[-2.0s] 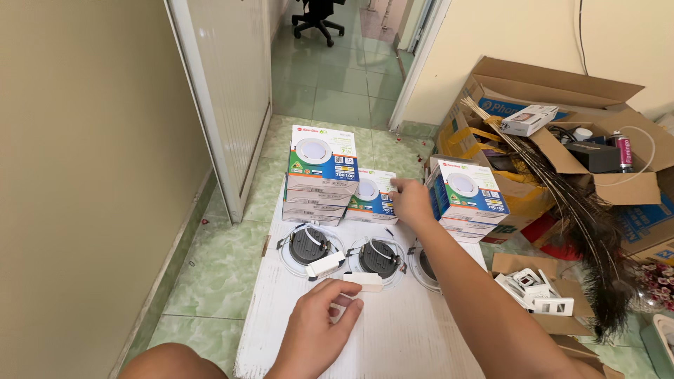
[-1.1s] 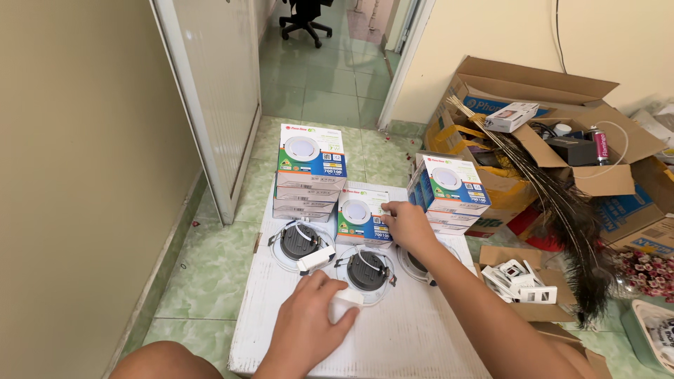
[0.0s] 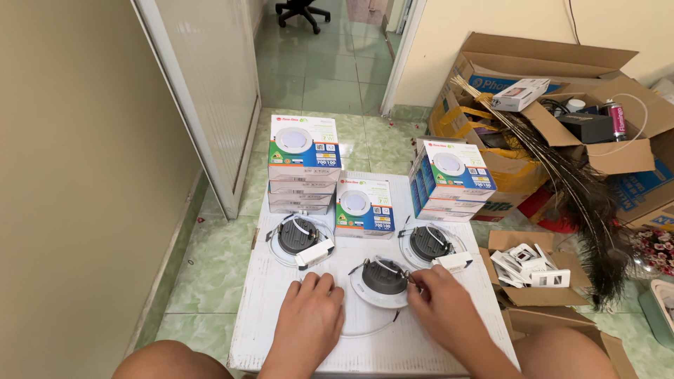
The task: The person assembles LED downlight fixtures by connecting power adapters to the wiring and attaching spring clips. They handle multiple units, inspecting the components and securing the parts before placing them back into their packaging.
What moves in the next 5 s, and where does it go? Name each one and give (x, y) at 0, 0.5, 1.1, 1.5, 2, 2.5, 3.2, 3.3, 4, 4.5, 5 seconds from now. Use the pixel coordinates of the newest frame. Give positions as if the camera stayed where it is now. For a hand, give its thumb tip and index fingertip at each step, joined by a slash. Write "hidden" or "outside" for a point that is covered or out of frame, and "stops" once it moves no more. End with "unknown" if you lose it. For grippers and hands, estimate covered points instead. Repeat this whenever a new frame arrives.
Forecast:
round white LED downlight with dark back: (382, 282) (398, 269) (406, 200) (394, 208) (396, 212) (399, 213) (424, 219) (424, 221) (414, 204) (413, 204) (410, 211)
left hand: (336, 304)/(332, 304) (370, 278)/(367, 244) (379, 200)/(375, 181) (362, 207)/(360, 192) (367, 210)/(364, 191) (372, 213)/(363, 196) (378, 214)/(387, 205) (377, 215)/(387, 207) (380, 211)/(376, 185) (376, 213)/(373, 188) (378, 211)/(375, 221)
right hand: (410, 289)/(409, 283) (433, 272)/(424, 265) (444, 220)/(444, 198) (432, 232)/(434, 202) (420, 237)/(423, 215) (429, 229)/(430, 207) (456, 226)/(473, 199) (457, 225)/(472, 200) (454, 226)/(463, 199) (458, 228)/(458, 192) (456, 204)/(439, 206)

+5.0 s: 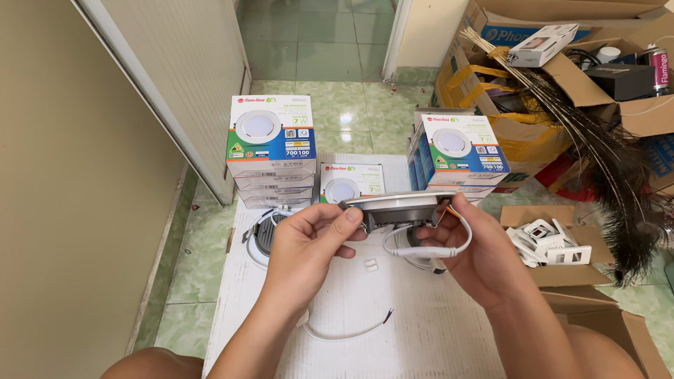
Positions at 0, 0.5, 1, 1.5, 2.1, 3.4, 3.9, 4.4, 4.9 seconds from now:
round white LED downlight with dark back: (399, 208) (389, 197) (400, 204) (414, 201) (398, 195) (412, 193) (418, 195) (444, 223) (440, 205)
left hand: (357, 214)/(355, 224) (344, 205)/(342, 216) (361, 221)/(352, 223) (365, 229)/(364, 198) (344, 215)/(342, 180) (359, 220)/(361, 199) (411, 257)/(377, 198) (453, 284)/(430, 231) (373, 233)/(377, 200)
right hand: (457, 197)/(438, 198) (465, 219)/(431, 195) (455, 200)/(434, 202) (446, 215)/(439, 176) (430, 227)/(416, 201) (435, 227)/(448, 185) (436, 216)/(419, 192) (444, 229)/(421, 217) (453, 227)/(473, 193)

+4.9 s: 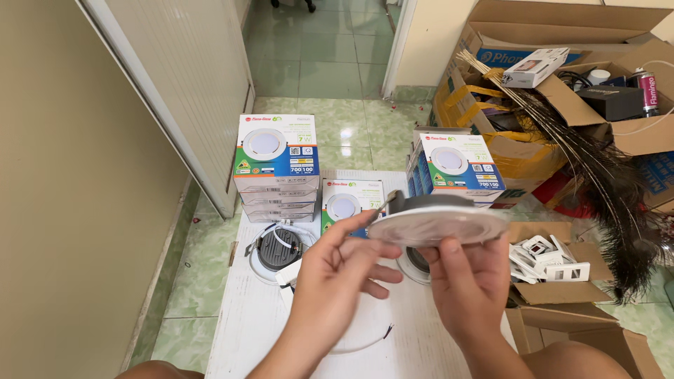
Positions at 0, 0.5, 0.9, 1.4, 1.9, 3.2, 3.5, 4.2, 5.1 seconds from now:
round white LED downlight with dark back: (437, 220) (387, 249) (385, 221) (396, 207) (417, 220) (412, 229) (410, 226) (401, 215) (403, 208)
left hand: (373, 247)/(377, 215) (350, 229)/(345, 194) (362, 237)/(353, 198) (364, 235)/(341, 192) (370, 249)/(356, 205) (364, 258)/(360, 204) (358, 236)/(356, 220) (353, 228)/(346, 195) (369, 241)/(353, 217)
right hand: (450, 241)/(468, 209) (425, 257)/(458, 197) (426, 242)/(418, 223) (428, 246)/(443, 205) (438, 256)/(466, 213) (461, 222)/(451, 225) (455, 219)/(444, 241) (456, 227)/(442, 203) (445, 225)/(438, 205)

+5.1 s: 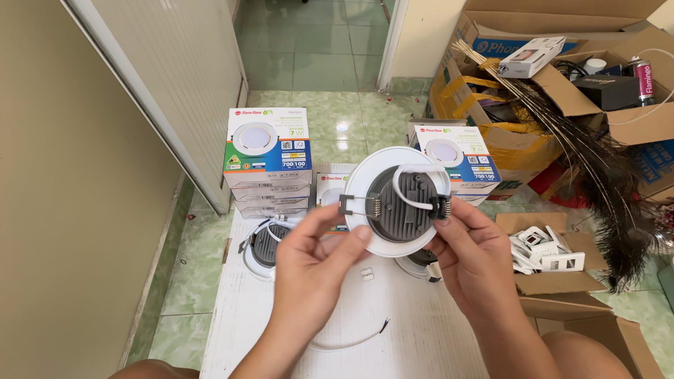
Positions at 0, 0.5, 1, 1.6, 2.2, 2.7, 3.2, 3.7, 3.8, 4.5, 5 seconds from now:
round white LED downlight with dark back: (398, 201) (398, 240) (394, 214) (404, 207) (384, 237) (430, 272) (424, 329) (398, 366) (397, 368) outside outside
white power adapter with wire: (295, 320) (295, 320) hidden hidden hidden hidden (287, 337) outside outside outside outside
left hand: (363, 236)/(347, 211) (432, 294)/(406, 249) (383, 246)/(373, 226) (356, 229)/(351, 212) (373, 249)/(374, 234) (308, 276)/(327, 262) (271, 329)/(291, 328) outside outside (420, 334)/(400, 321) (401, 337)/(439, 309)
right hand: (440, 218)/(433, 198) (396, 235)/(374, 235) (419, 230)/(421, 228) (437, 236)/(452, 215) (400, 275)/(403, 261) (462, 290)/(461, 275) (448, 322)/(457, 314) (418, 329)/(424, 308) (413, 330)/(418, 305) (436, 374)/(429, 341) outside/(438, 346)

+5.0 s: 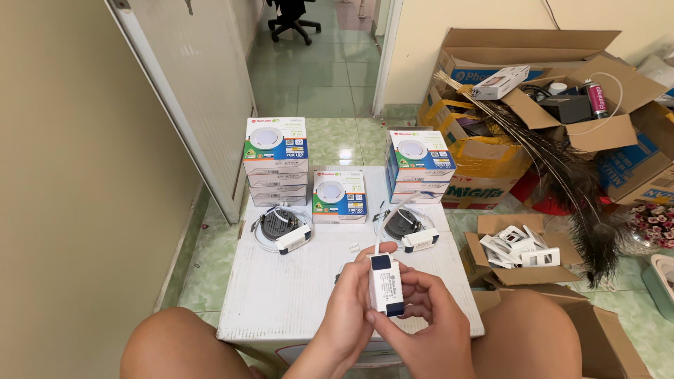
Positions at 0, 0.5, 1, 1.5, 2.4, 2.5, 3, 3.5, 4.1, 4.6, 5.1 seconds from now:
white power adapter with wire: (385, 284) (394, 268) (399, 263) (405, 258) (411, 260) (412, 261) (407, 262) (405, 263) (402, 269) (395, 268) (401, 255)
left hand: (367, 262)/(396, 247) (381, 261)/(394, 230) (388, 253)/(395, 228) (391, 253)/(394, 228) (397, 257)/(399, 230) (399, 259)/(401, 232) (396, 257)/(394, 228) (401, 260)/(392, 230) (382, 247)/(378, 275) (390, 260)/(382, 240) (396, 265)/(392, 232)
right hand: (371, 315)/(398, 278) (395, 301)/(407, 265) (406, 287)/(405, 261) (415, 283)/(410, 260) (413, 286)/(412, 259) (416, 286)/(413, 258) (428, 276)/(395, 268) (421, 280)/(412, 261) (438, 270)/(404, 252) (415, 278)/(404, 257) (399, 276)/(419, 282)

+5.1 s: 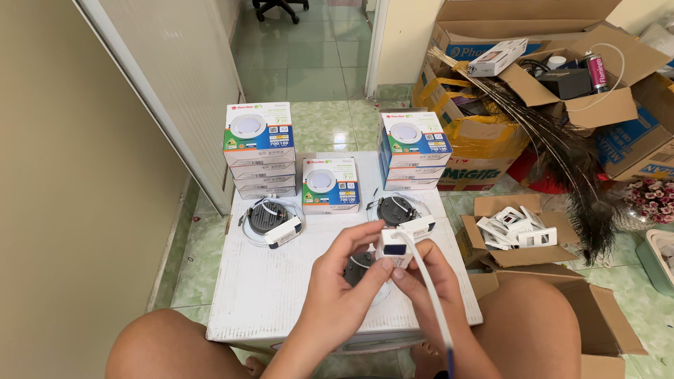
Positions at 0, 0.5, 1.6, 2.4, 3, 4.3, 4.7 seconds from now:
round white LED downlight with dark back: (361, 271) (361, 271) (361, 271) (360, 269) (359, 278) (373, 270) (378, 271)
white power adapter with wire: (395, 247) (446, 246) (416, 330) (384, 309) (396, 309) (415, 286) (420, 287)
left hand: (388, 260)/(384, 224) (341, 262)/(346, 250) (317, 279)/(325, 266) (347, 270)/(336, 277) (356, 269)/(332, 270) (360, 279)/(346, 245) (350, 280)/(350, 250)
right hand: (394, 269)/(415, 274) (435, 262)/(444, 241) (409, 345)/(409, 317) (373, 318)/(378, 298) (388, 328)/(406, 297) (417, 284)/(415, 263) (423, 286)/(408, 277)

